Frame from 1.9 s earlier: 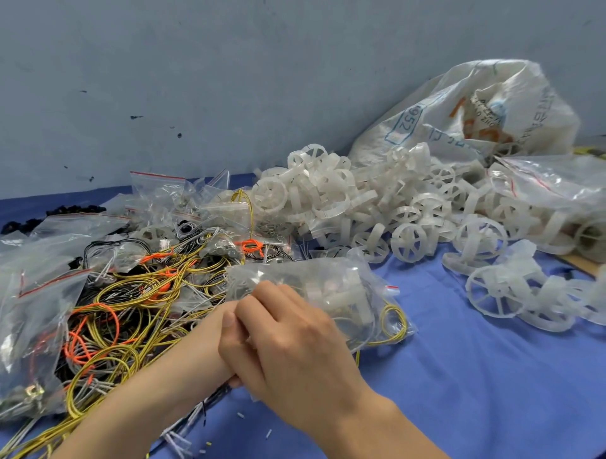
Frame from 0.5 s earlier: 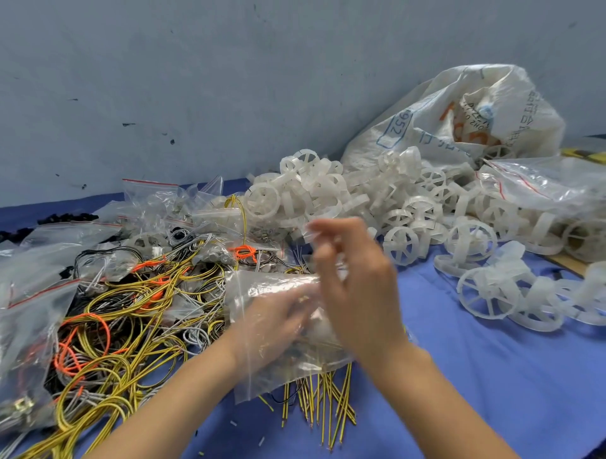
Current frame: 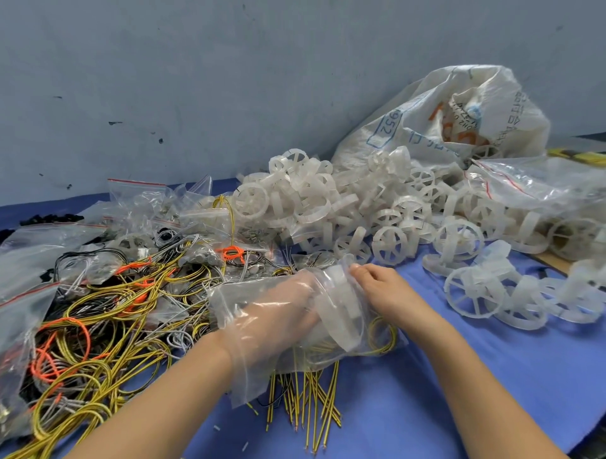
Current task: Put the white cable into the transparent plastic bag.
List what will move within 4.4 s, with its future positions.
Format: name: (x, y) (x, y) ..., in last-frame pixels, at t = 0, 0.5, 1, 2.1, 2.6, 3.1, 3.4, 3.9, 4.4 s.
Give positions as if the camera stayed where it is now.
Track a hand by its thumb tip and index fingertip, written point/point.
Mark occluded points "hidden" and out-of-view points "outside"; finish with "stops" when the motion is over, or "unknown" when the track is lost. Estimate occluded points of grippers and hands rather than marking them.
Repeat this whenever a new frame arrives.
large clear zip bag of plastic wheels and cables: (303, 322) (300, 321) (302, 322) (320, 323) (319, 324) (320, 322) (319, 321) (320, 322) (314, 319)
left hand: (329, 303)/(326, 298) (310, 301)/(305, 307) (311, 330)/(336, 302) (84, 333)/(106, 315) (113, 332)/(135, 313) (139, 311)/(147, 288) (131, 320)/(142, 299) (130, 320)/(142, 301) (131, 327)/(143, 306)
right hand: (350, 263)/(350, 286) (360, 272)/(365, 292) (372, 266)/(361, 271) (241, 331)/(238, 315) (239, 332)/(236, 315) (239, 333)/(236, 316) (238, 332)/(235, 317) (236, 331)/(232, 313) (225, 362)/(216, 321)

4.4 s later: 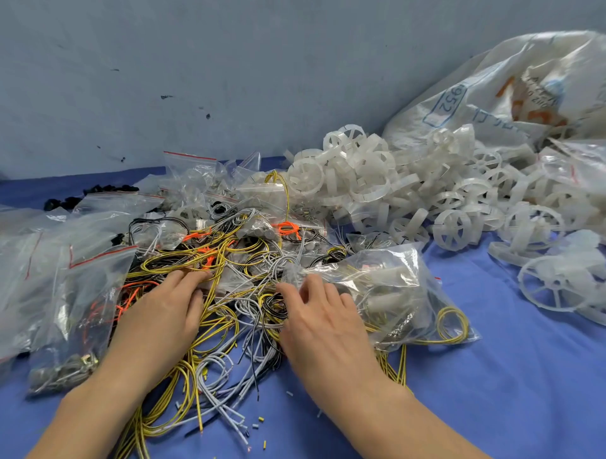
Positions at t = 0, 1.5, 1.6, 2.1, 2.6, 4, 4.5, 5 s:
large clear zip bag of plastic wheels and cables: (383, 298) (379, 296) (380, 295) (392, 244) (435, 210) (423, 297) stops
small clear zip bag of metal parts: (258, 225) (258, 225) (258, 225) (258, 225) (258, 225) (264, 227) (264, 224) (239, 264)
left hand: (201, 292)/(210, 274) (203, 294)/(211, 280) (203, 295)/(211, 280) (202, 289)/(213, 274) (215, 283)/(229, 270) (267, 225)/(269, 213) (270, 225)/(263, 220) (203, 260)/(217, 251)
right hand: (293, 332)/(283, 293) (303, 339)/(284, 302) (306, 343)/(289, 306) (397, 174)/(392, 144) (492, 110)/(497, 73) (342, 280)/(325, 264) (341, 281)/(327, 264) (314, 260)/(296, 253)

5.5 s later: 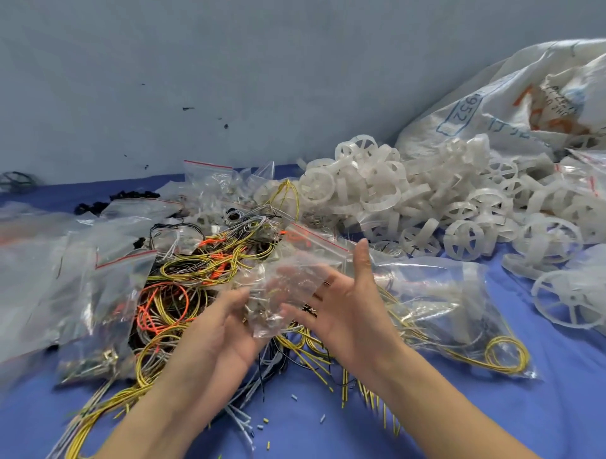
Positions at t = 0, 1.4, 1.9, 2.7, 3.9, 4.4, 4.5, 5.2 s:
large clear zip bag of plastic wheels and cables: (437, 310) (437, 310) (437, 310) (436, 306) (454, 305) (453, 306) (455, 308) (414, 312)
small clear zip bag of metal parts: (289, 282) (248, 273) (249, 279) (231, 293) hidden hidden hidden hidden
left hand: (256, 288)/(273, 272) (247, 286)/(263, 288) (275, 306)/(280, 292) (268, 303)/(277, 293) (388, 299)/(406, 296) unknown
right hand: (354, 239)/(285, 265) (288, 306)/(288, 264) (293, 309)/(292, 263) (367, 305)/(327, 281) (368, 251)/(356, 255) (359, 265)/(347, 266) (359, 266)/(347, 266) (316, 335)/(310, 331)

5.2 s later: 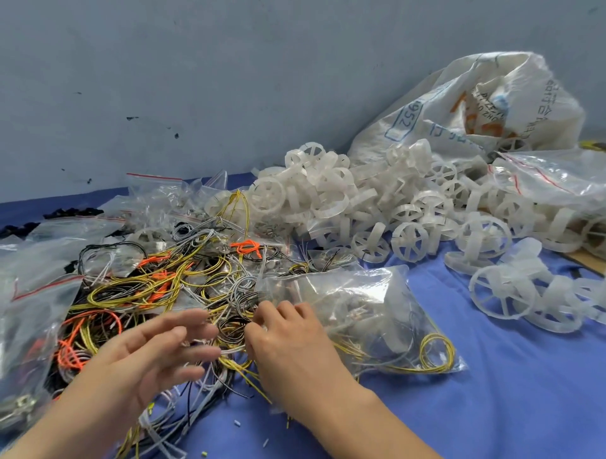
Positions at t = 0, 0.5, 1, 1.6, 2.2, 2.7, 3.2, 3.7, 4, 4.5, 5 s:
large clear zip bag of plastic wheels and cables: (362, 317) (353, 318) (352, 321) (356, 320) (356, 318) (356, 319) (365, 321) (373, 321) (360, 274) (327, 294) (328, 283)
left hand: (178, 339)/(204, 320) (149, 317)/(167, 298) (146, 315)/(163, 301) (139, 264)/(156, 253) (131, 246)/(126, 250) (131, 254)/(128, 253) (142, 261)/(141, 241) (140, 362)/(148, 340) (139, 391)/(157, 353) (147, 431)/(185, 379) (286, 305)/(294, 292)
right hand: (262, 352)/(256, 348) (259, 339)/(251, 340) (251, 329)/(247, 331) (248, 316)/(246, 319) (249, 308)/(246, 311) (231, 330)/(256, 350) (237, 346)/(269, 371) (293, 311)/(264, 288) (366, 220)/(359, 187) (353, 245)/(328, 225) (367, 236)/(342, 220)

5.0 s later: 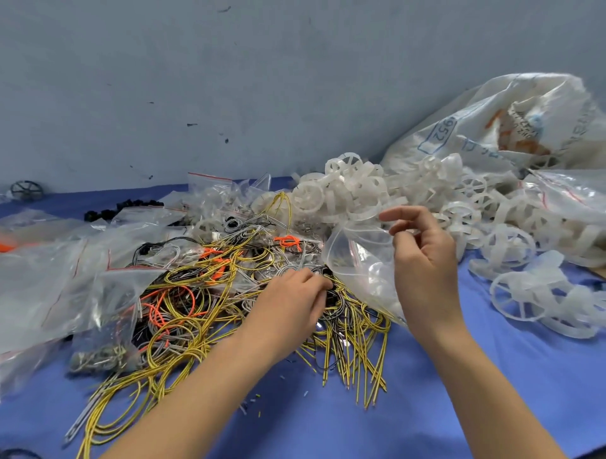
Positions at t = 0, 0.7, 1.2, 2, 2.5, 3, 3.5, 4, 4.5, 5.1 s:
large clear zip bag of plastic wheels and cables: (367, 265) (380, 265) (381, 269) (402, 309) (396, 311) (398, 310) (393, 309) (394, 302) (303, 295) (295, 263)
small black plastic ring: hidden hidden hidden (258, 292) (322, 312) hidden hidden hidden (314, 341) (330, 296)
left hand: (325, 288)/(331, 279) (329, 277)/(327, 273) (323, 273)/(331, 261) (260, 290)/(256, 287) (318, 304)/(322, 302) (335, 317)/(371, 320) (316, 332)/(343, 327) (321, 302)/(333, 302) (261, 210)/(259, 203) (204, 204)/(211, 182)
right hand: (399, 233)/(380, 219) (410, 232)/(393, 216) (410, 234)/(391, 218) (341, 288)/(319, 281) (322, 321)/(305, 300) (330, 317)/(310, 296) (304, 333)/(299, 309) (324, 317)/(350, 273) (317, 182)/(307, 192) (377, 192)/(351, 190)

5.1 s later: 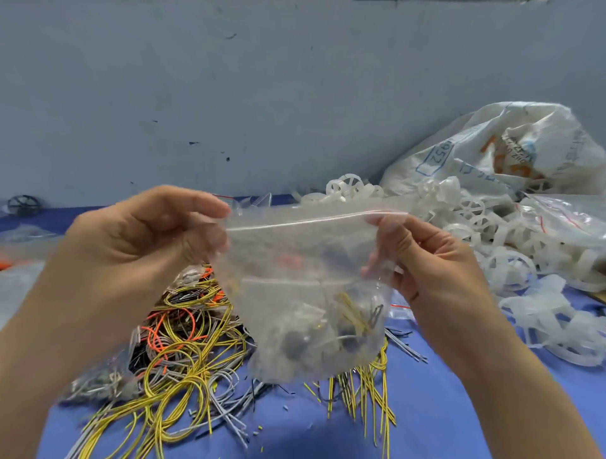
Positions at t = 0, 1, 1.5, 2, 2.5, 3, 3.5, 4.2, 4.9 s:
large clear zip bag of plastic wheels and cables: (308, 293) (306, 372) (306, 370) (275, 341) (270, 332) (264, 341) (266, 344) stops
small black plastic ring: (348, 333) (333, 375) (341, 382) (302, 374) (297, 365) (295, 368) stops
left hand: (219, 235)/(225, 211) (257, 282)/(265, 261) (260, 279)/(272, 275) (217, 255)/(228, 254) (207, 258)/(212, 240) (268, 249)/(271, 233) (270, 252)/(274, 245) (271, 250)/(265, 246) (275, 245)/(272, 244)
right hand: (389, 223)/(362, 219) (265, 288)/(267, 274) (282, 272)/(275, 269) (314, 248)/(313, 256) (334, 249)/(317, 217) (307, 251)/(300, 202) (288, 258)/(277, 245) (286, 244)/(274, 248) (283, 249)/(273, 248)

